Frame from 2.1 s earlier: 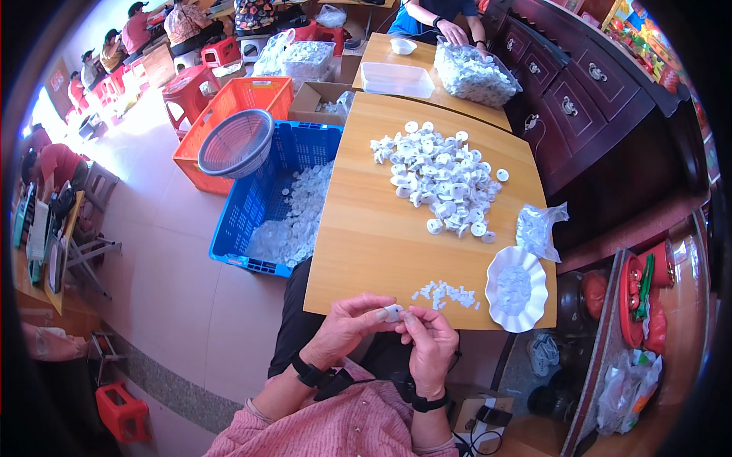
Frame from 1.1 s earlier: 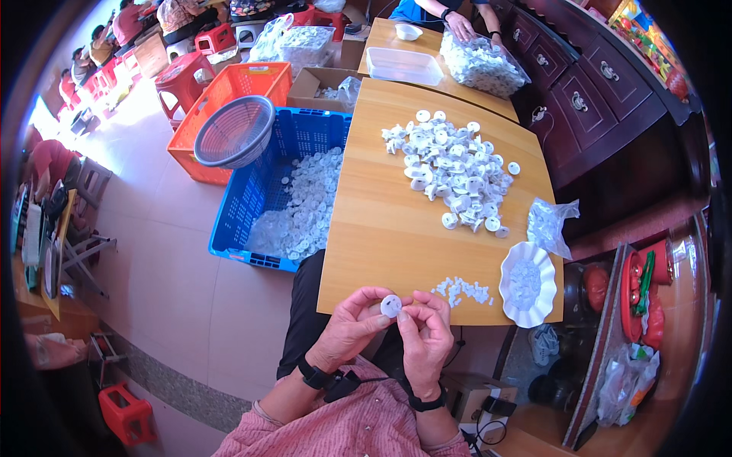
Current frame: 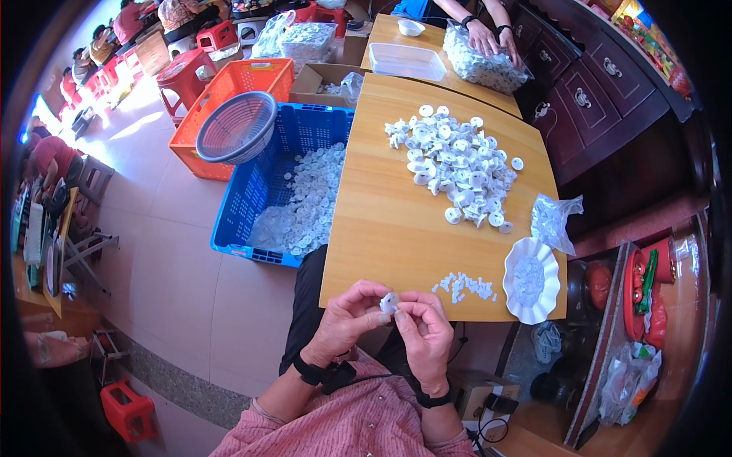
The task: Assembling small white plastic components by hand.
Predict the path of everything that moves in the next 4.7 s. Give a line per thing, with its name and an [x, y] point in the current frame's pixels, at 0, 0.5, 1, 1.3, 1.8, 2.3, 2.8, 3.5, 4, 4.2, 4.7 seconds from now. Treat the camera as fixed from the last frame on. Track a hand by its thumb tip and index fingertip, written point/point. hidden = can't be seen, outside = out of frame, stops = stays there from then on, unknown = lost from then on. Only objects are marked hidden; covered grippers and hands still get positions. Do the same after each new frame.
white round plastic cap: [453, 215] [453, 215] [453, 215] [453, 215] [453, 215] [453, 215] [428, 235] [386, 268] [376, 292] [378, 297] [385, 301]
tiny white plastic pin: hidden hidden hidden hidden hidden hidden hidden [425, 305] [417, 308] [413, 309] [406, 307]
left hand: [387, 317]/[389, 295] [388, 316]/[390, 295] [384, 318]/[388, 297] [381, 317]/[385, 296] [286, 221]/[282, 214] [443, 239]/[444, 221] [439, 233]/[441, 225] [388, 269]/[391, 260] [360, 291]/[376, 276] [364, 296]/[378, 280] [371, 305]/[383, 286]
right hand: [399, 313]/[401, 312] [399, 312]/[403, 311] [395, 312]/[399, 312] [392, 310]/[395, 311] [399, 302]/[405, 303] [436, 311]/[442, 313] [442, 312]/[446, 307] [421, 322]/[428, 310] [419, 318]/[425, 318] [418, 312]/[417, 311] [414, 311]/[412, 308]

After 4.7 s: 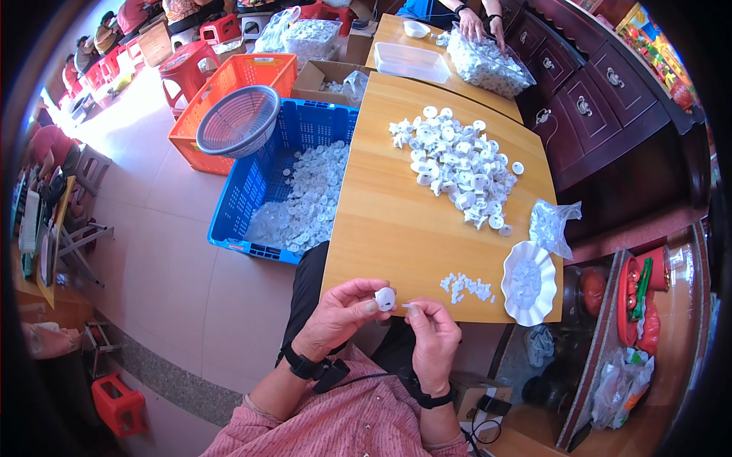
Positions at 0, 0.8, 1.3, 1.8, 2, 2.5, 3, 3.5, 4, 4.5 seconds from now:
left hand: [372, 303]/[384, 285] [376, 310]/[384, 289] [378, 312]/[386, 289] [380, 314]/[387, 291] [381, 316]/[386, 292] [382, 318]/[390, 296] stops
right hand: [414, 310]/[412, 307] [399, 306]/[400, 304] stops

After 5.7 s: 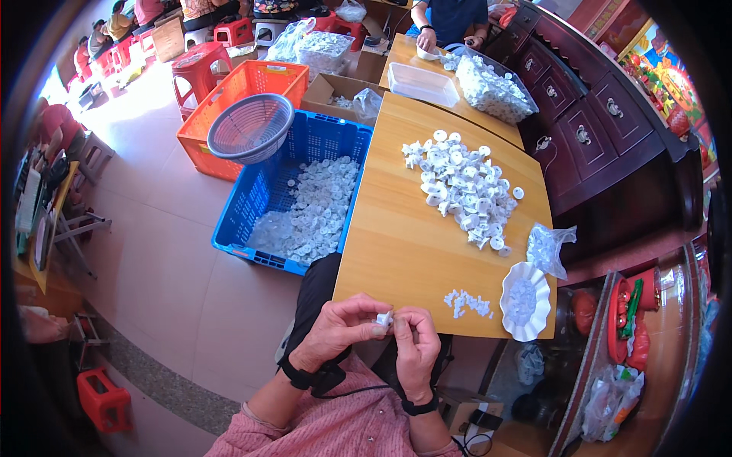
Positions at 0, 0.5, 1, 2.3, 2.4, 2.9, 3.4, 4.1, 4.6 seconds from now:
white round plastic cap: [384, 319] [373, 306] hidden hidden hidden hidden hidden hidden hidden
white round plastic cap: hidden hidden hidden hidden hidden [405, 280] [393, 309] [404, 311] [403, 315]
tiny white plastic pin: hidden hidden hidden hidden hidden hidden [439, 310] [415, 315] [410, 315]
left hand: [382, 329]/[389, 310] [371, 314]/[376, 296] [302, 212]/[300, 209] [424, 212]/[424, 207] [421, 216]/[422, 211] [412, 284]/[409, 281] [393, 308]/[399, 301] [393, 314]/[404, 297] [394, 322]/[404, 302]
right hand: [397, 321]/[398, 321] [392, 315]/[392, 317] [403, 320]/[405, 324] [443, 313]/[447, 307] [445, 310]/[448, 307] [457, 308]/[461, 305] [445, 312]/[449, 310] [420, 318]/[430, 310] [415, 319]/[419, 313]

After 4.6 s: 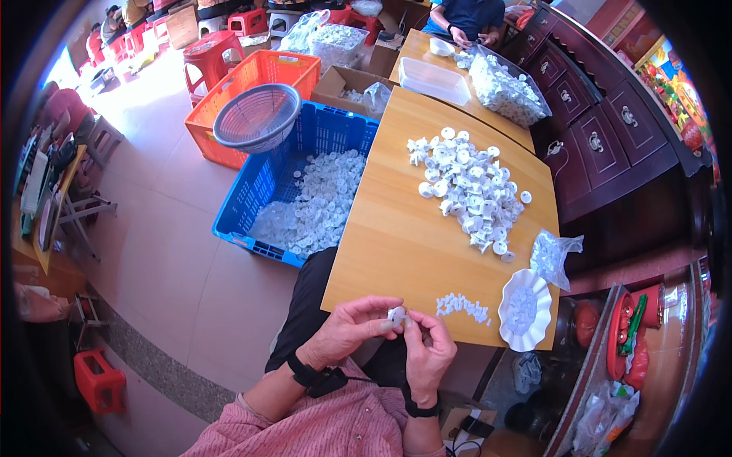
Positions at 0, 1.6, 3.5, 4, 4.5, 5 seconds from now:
white round plastic cap: [397, 316] [389, 328] [383, 320] [382, 319] [381, 317] [371, 314]
left hand: [387, 323]/[399, 303] [387, 337]/[399, 316] [378, 326]/[388, 310] [378, 327]/[389, 308] [376, 323]/[387, 304] [367, 319]/[378, 302]
right hand: [409, 322]/[414, 316] [399, 334]/[404, 327] [388, 330]/[394, 332] [391, 328]/[396, 331] [391, 325]/[392, 328] [380, 320]/[381, 323]

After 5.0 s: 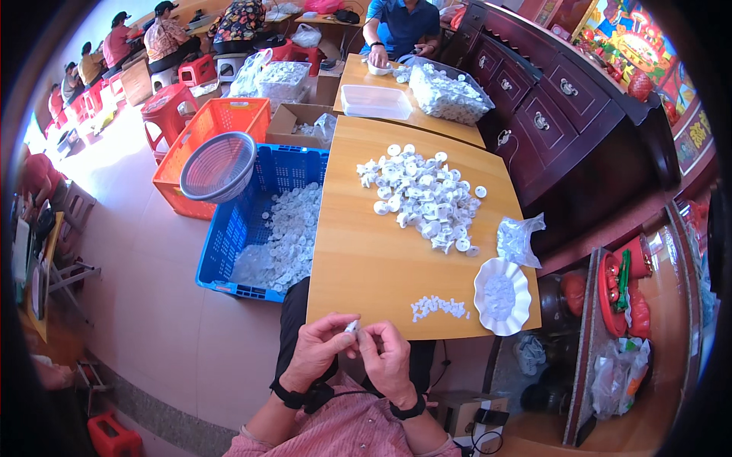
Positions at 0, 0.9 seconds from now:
left hand: [350, 334]/[357, 317] [338, 225]/[339, 223]
right hand: [362, 332]/[364, 335] [416, 324]/[419, 324]

